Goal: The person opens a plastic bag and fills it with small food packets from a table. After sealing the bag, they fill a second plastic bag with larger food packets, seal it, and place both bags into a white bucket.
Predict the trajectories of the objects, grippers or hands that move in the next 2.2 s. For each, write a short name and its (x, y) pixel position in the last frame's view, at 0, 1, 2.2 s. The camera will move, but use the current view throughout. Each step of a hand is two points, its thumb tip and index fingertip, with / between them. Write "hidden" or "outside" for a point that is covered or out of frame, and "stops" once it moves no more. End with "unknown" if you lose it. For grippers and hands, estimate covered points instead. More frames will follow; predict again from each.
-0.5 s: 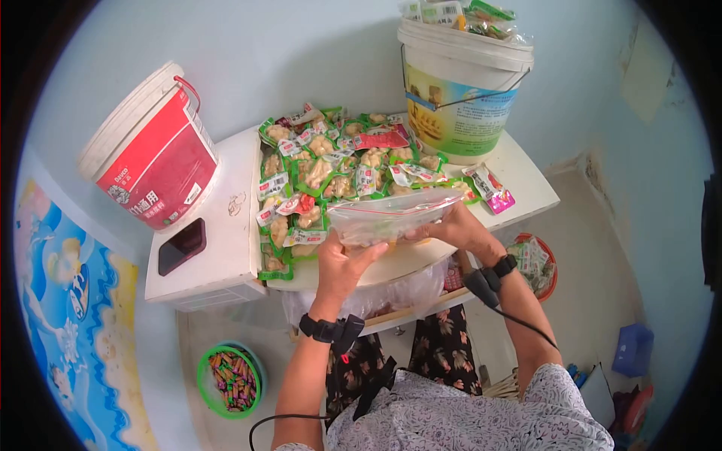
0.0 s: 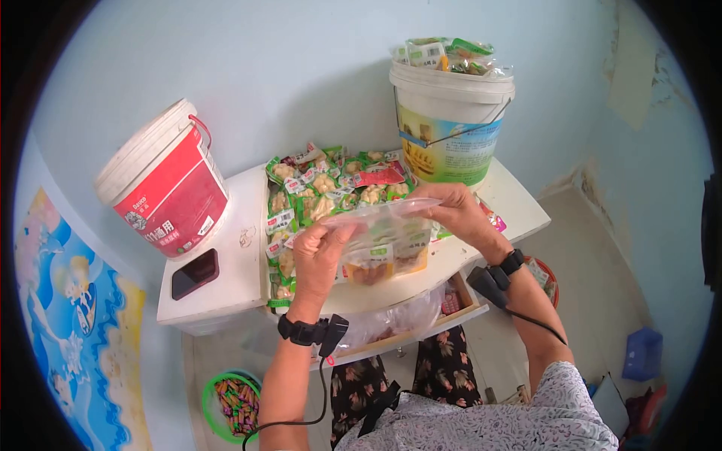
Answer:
left hand: (352, 228)/(356, 221) (355, 231)/(368, 226) (348, 244)/(355, 242)
right hand: (410, 210)/(405, 211) (410, 220)/(405, 214) (402, 234)/(398, 220)

